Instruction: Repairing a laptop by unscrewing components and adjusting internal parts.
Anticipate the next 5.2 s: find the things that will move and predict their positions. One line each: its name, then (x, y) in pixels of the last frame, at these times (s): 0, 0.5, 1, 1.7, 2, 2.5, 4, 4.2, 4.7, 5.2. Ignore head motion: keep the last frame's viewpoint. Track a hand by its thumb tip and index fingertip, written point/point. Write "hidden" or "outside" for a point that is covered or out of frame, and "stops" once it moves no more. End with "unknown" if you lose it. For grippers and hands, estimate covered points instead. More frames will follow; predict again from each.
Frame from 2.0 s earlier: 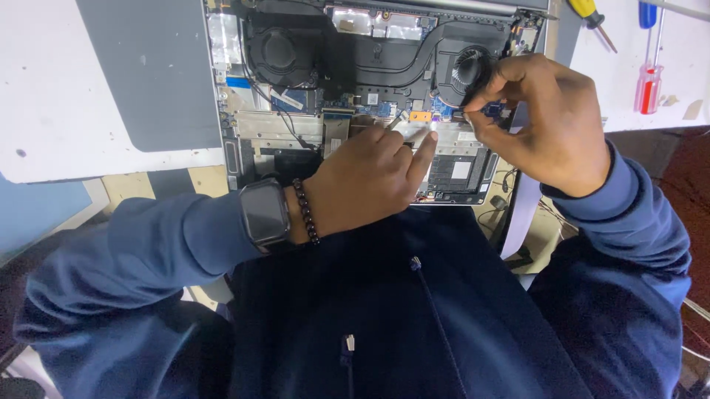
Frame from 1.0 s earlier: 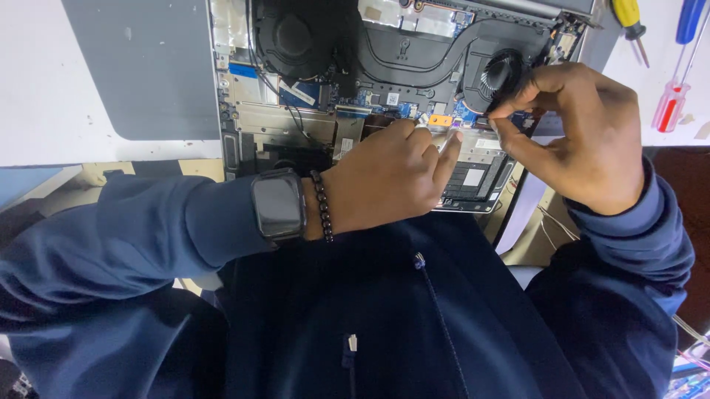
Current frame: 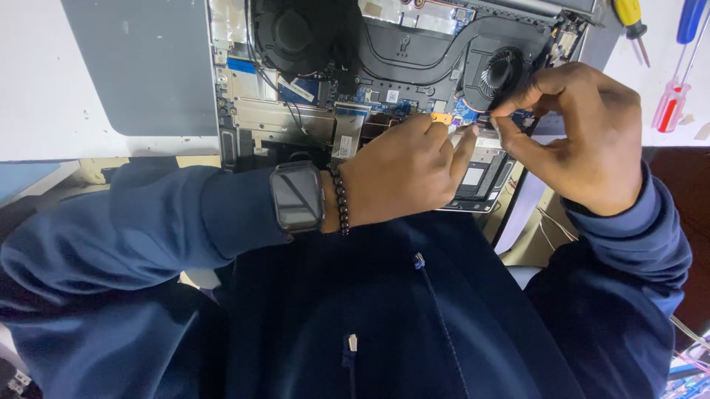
left hand: (451, 146)/(474, 131) (449, 149)/(471, 133) (446, 148)/(472, 132) (451, 152)/(471, 133) (455, 166)/(467, 132) (445, 164)/(431, 172) (468, 163)/(489, 133) (469, 160)/(489, 130) (473, 152)/(490, 126) (481, 146)/(482, 136)
right hand: (498, 113)/(530, 99) (494, 114)/(524, 99) (497, 103)/(522, 109) (501, 109)/(537, 90) (500, 103)/(524, 95) (494, 111)/(520, 108) (512, 110)/(512, 102) (514, 107)/(516, 105) (553, 102)/(537, 106) (596, 105)/(601, 87)

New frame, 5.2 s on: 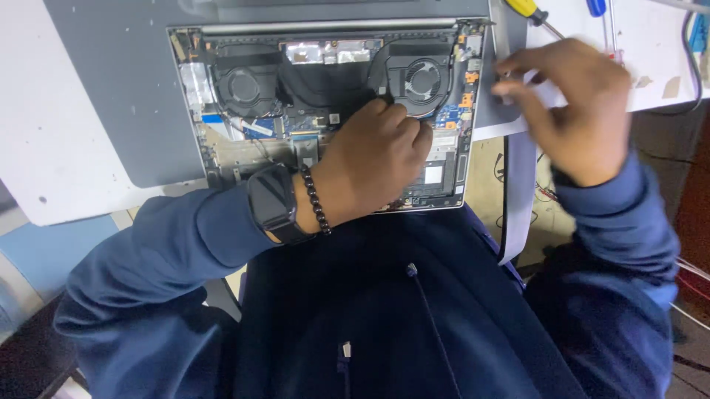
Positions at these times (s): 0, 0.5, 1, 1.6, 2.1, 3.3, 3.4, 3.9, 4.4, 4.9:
yellow-handled screwdriver: (530, 11) (530, 11) (530, 11) (530, 11) (530, 11) (530, 11) (530, 11) (530, 11) (517, 1) outside
left hand: (418, 142)/(418, 134) (422, 140)/(438, 112) (417, 138)/(435, 116) (427, 137)/(433, 111) (418, 133)/(418, 136) (420, 135)/(411, 141) (424, 135)/(419, 135) (406, 166)/(420, 140) (239, 220)/(240, 208) (161, 223)/(175, 235)
right hand: (492, 85)/(500, 71) (455, 92)/(452, 79) (447, 82)/(457, 81) (448, 84)/(455, 76) (455, 65)/(448, 69) (458, 68)/(452, 58) (459, 68)/(451, 59) (461, 78)/(459, 67) (537, 22)/outside (553, 12)/outside

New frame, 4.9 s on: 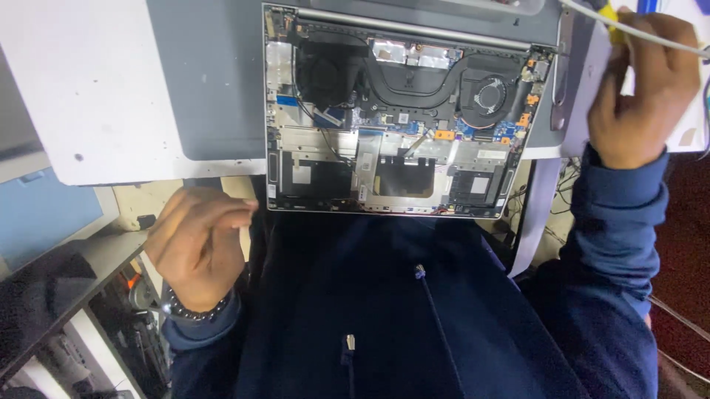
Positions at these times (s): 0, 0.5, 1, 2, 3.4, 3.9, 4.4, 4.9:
yellow-handled screwdriver: (610, 22) (607, 120) (547, 148) (597, 78) (601, 33) stops
left hand: (236, 198)/(247, 212) (317, 195)/(327, 190) (383, 181)/(364, 149) (340, 190)/(335, 177) (313, 183)/(308, 169) (307, 178)/(304, 161) (320, 179)/(320, 162) (400, 215)/(408, 202)
right hand: (624, 52)/(623, 13) (598, 119)/(615, 104) (550, 150)/(542, 142) (576, 78)/(603, 86) unknown

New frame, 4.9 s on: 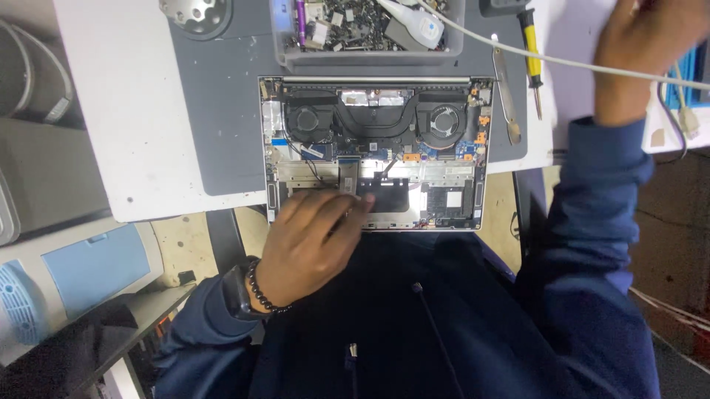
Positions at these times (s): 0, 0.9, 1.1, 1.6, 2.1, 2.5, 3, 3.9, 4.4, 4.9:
long red-handled screwdriver: hidden (410, 262) (397, 248) (434, 202) (483, 185) (474, 191) (558, 198) (563, 182) (655, 224) hidden
blue-handled cutters: hidden (401, 203) (361, 188) (336, 208) (378, 250) (345, 244) (175, 122) (142, 86) (153, 94) (153, 94)
left hand: (365, 213)/(366, 199) (426, 243)/(380, 147) (401, 227)/(338, 138) (340, 242)/(347, 156) (361, 273)/(374, 191) (356, 288)/(357, 191) (214, 146)/(153, 77) (170, 96)/(75, 64) (344, 186)/(344, 141) (399, 256)/(374, 158)

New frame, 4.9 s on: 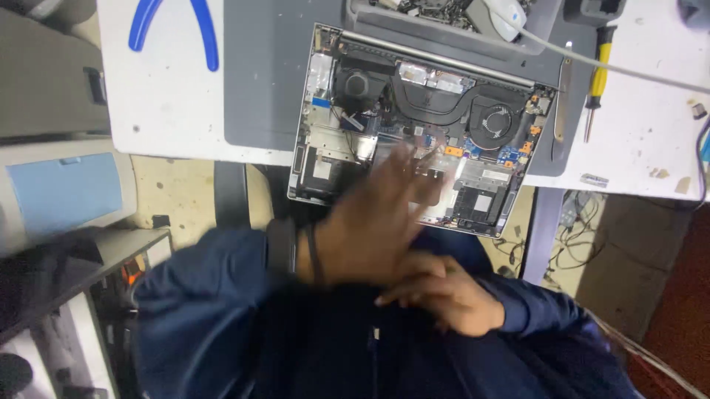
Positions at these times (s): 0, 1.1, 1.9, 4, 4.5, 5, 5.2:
long red-handled screwdriver: hidden (647, 297) (632, 200) hidden outside (636, 234) (592, 186)
left hand: (433, 259)/(426, 152) (424, 225)/(446, 200) (432, 232)/(436, 187) (513, 167)/(503, 179) (508, 176)/(500, 185) (318, 159)/(318, 146) (327, 146)/(326, 130)
right hand: (434, 312)/(393, 308) (705, 259)/outside (678, 183)/(665, 165) unknown

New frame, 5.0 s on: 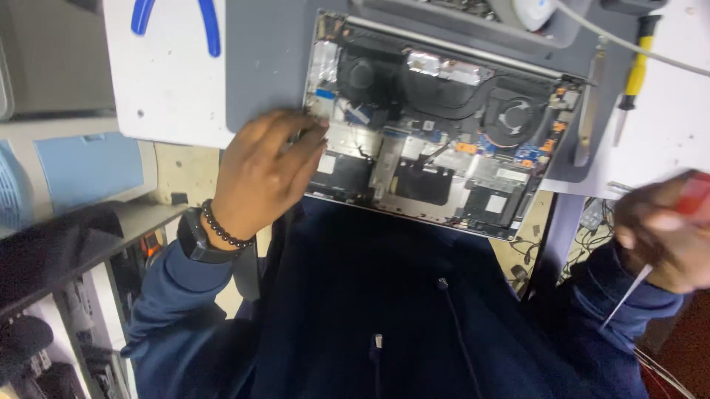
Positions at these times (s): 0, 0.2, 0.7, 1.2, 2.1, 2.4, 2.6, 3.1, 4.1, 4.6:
long red-handled screwdriver: (663, 244) (620, 190) (618, 159) (603, 166) (615, 173) (615, 173) (606, 172) (602, 182) (596, 182) (604, 186)
left hand: (323, 145)/(323, 131) (334, 132)/(333, 115) (403, 103)/(397, 112) (418, 107)/(397, 119) (421, 109)/(414, 108) (415, 122)/(422, 91) (360, 107)/(348, 57) (355, 110)/(326, 76) (344, 116)/(342, 104) (377, 134)/(350, 113)
right hand: (655, 208)/(665, 232) (609, 162)/(590, 187) (632, 128)/(607, 151) (625, 142)/(590, 153) (634, 150)/(602, 161) (633, 152)/(599, 162) (619, 159)/(593, 186) (626, 161)/(601, 173) (632, 157)/(604, 164) (640, 164)/(611, 168)

